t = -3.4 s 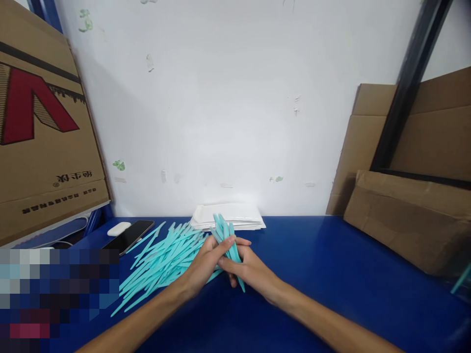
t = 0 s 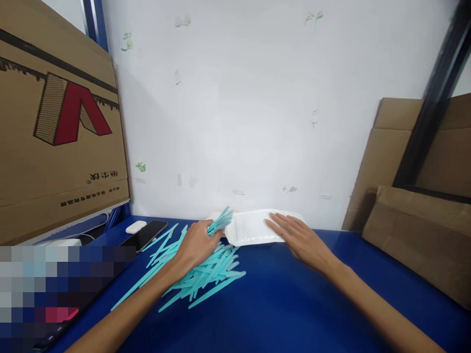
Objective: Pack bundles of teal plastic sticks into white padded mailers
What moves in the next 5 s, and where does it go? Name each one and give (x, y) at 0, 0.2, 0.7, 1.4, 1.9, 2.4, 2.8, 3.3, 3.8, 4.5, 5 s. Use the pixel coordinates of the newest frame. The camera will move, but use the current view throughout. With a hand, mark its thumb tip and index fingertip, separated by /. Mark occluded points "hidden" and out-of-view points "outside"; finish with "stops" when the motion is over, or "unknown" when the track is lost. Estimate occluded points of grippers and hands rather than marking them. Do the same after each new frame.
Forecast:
bundle of teal plastic sticks: (213, 227) (217, 227) (226, 236) (222, 238) (225, 242) (232, 253) (232, 255) (237, 256) (235, 254) hidden hidden
white padded mailer: (265, 227) (264, 232) (273, 246) (282, 245) (281, 250) (281, 254) (282, 256) (282, 257) (284, 259) (288, 233) (305, 247)
left hand: (224, 226)/(216, 238) (231, 227)/(227, 234) (240, 237)/(235, 242) (223, 242)/(220, 245) (214, 248)/(214, 241) (218, 257)/(232, 244) (225, 259)/(228, 248) (229, 264)/(243, 251) (231, 258)/(239, 247) (236, 257)/(249, 228) (255, 265)/(265, 242)
right hand: (290, 234)/(266, 221) (285, 243)/(262, 227) (262, 266)/(257, 227) (266, 259)/(259, 230) (266, 268)/(255, 238) (263, 273)/(248, 244) (264, 274)/(247, 245) (264, 272)/(249, 243) (264, 271)/(249, 243) (278, 236)/(282, 209) (298, 222)/(302, 202)

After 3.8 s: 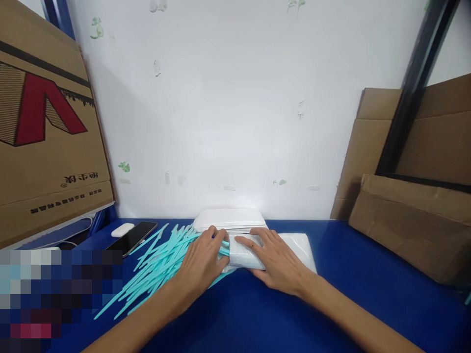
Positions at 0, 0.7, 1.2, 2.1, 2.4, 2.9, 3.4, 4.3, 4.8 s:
white padded mailer: (270, 252) (273, 226) (289, 238) (259, 266) (258, 275) (253, 284) (249, 288) (246, 296) (263, 293)
left hand: (220, 255)/(228, 243) (222, 254)/(235, 224) (242, 260)/(252, 237) (253, 261)/(259, 258) (245, 249)/(251, 239) (247, 259)/(251, 262) (238, 240)/(242, 239) (223, 235)/(231, 238) (228, 233)/(231, 229)
right hand: (254, 265)/(238, 238) (266, 229)/(269, 202) (284, 214)/(288, 194) (262, 228)/(258, 214) (257, 235)/(250, 229) (266, 222)/(265, 231) (266, 222)/(265, 237) (268, 228)/(262, 238) (270, 229)/(263, 233)

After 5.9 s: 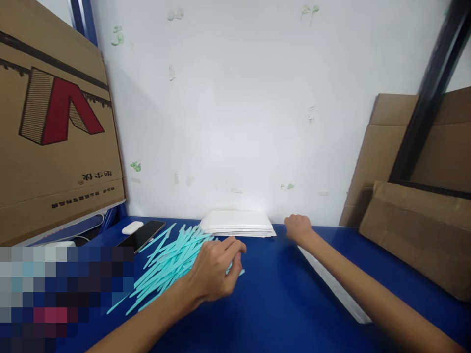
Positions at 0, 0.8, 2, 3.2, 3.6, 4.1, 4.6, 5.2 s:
bundle of teal plastic sticks: hidden hidden (227, 262) (237, 256) (245, 250) (237, 245) (234, 250) (231, 256)
left hand: (237, 255)/(245, 256) (206, 227)/(209, 230) (227, 279)/(222, 268) (237, 266)/(241, 253) (240, 261)/(240, 251) (248, 242)/(245, 253) unknown
right hand: (283, 229)/(285, 223) (254, 234)/(248, 218) (259, 252)/(245, 244) (258, 263)/(246, 251) (279, 221)/(261, 207) (273, 228)/(252, 222) (245, 249)/(227, 267) (256, 236)/(239, 241)

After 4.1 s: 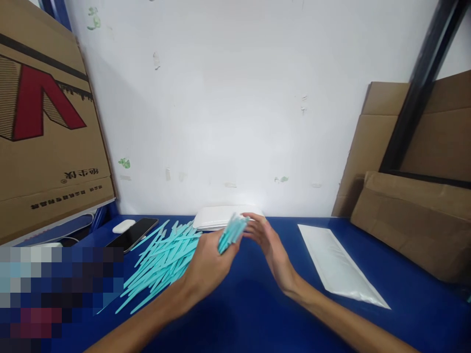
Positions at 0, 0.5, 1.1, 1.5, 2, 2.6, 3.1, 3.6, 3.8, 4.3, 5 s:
bundle of teal plastic sticks: (227, 239) (225, 244) (222, 251) (227, 256) (230, 255) (230, 256) (234, 264) (234, 262) (234, 260) (238, 257) (236, 256)
right hand: (263, 221)/(243, 216) (236, 243)/(217, 262) (246, 230)/(230, 235) (244, 232)/(241, 247) (244, 235)/(238, 242) (246, 233)/(239, 237) (243, 237)/(238, 243) (245, 236)/(235, 234) (248, 234)/(234, 236) (257, 226)/(237, 231) (245, 236)/(231, 241)

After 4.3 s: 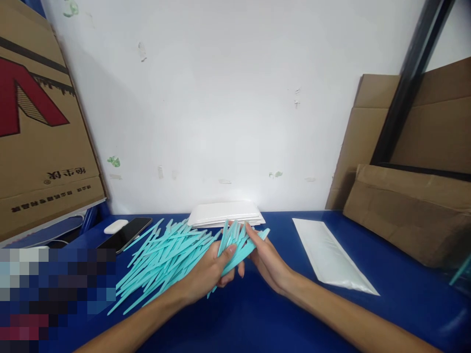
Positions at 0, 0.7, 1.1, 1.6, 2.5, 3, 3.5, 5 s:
bundle of teal plastic sticks: (231, 253) (230, 252) (218, 240) (217, 239) (216, 240) (218, 244) (220, 247) hidden
single teal plastic stick: hidden hidden hidden (232, 256) (228, 254) (223, 253) hidden hidden
left hand: (240, 242)/(241, 272) (240, 243)/(235, 254) (232, 231)/(224, 242) (230, 230)/(218, 244) (228, 233)/(220, 241) unknown
right hand: (250, 221)/(231, 227) (238, 232)/(225, 237) (224, 282)/(220, 242) (232, 263)/(234, 262) (235, 269)/(226, 278) (225, 271)/(223, 271) (227, 282)/(210, 277) (217, 199)/(205, 200)

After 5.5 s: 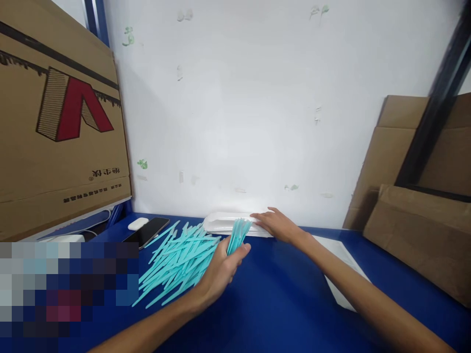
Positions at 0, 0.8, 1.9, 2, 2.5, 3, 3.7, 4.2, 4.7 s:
bundle of teal plastic sticks: (235, 241) (229, 236) (236, 261) (236, 261) (239, 263) (243, 265) (243, 267) (247, 270) hidden
white padded mailer: (240, 218) (295, 241) (291, 275) (291, 275) (294, 274) (292, 276) (292, 281) (296, 295) (290, 292)
left hand: (251, 242)/(243, 252) (237, 236)/(227, 240) (243, 260)/(229, 260) (242, 259)/(228, 260) (245, 262)/(232, 260) (251, 267)/(237, 267) (245, 269)/(247, 267) (244, 257)/(245, 267) (241, 245)/(251, 241)
right hand: (257, 223)/(251, 217) (305, 221)/(305, 232) (267, 295)/(254, 260) (266, 293)/(254, 261) (268, 290)/(258, 267) (259, 273)/(260, 268) (251, 262)/(252, 254) (253, 293)/(249, 262) (248, 259)/(247, 246)

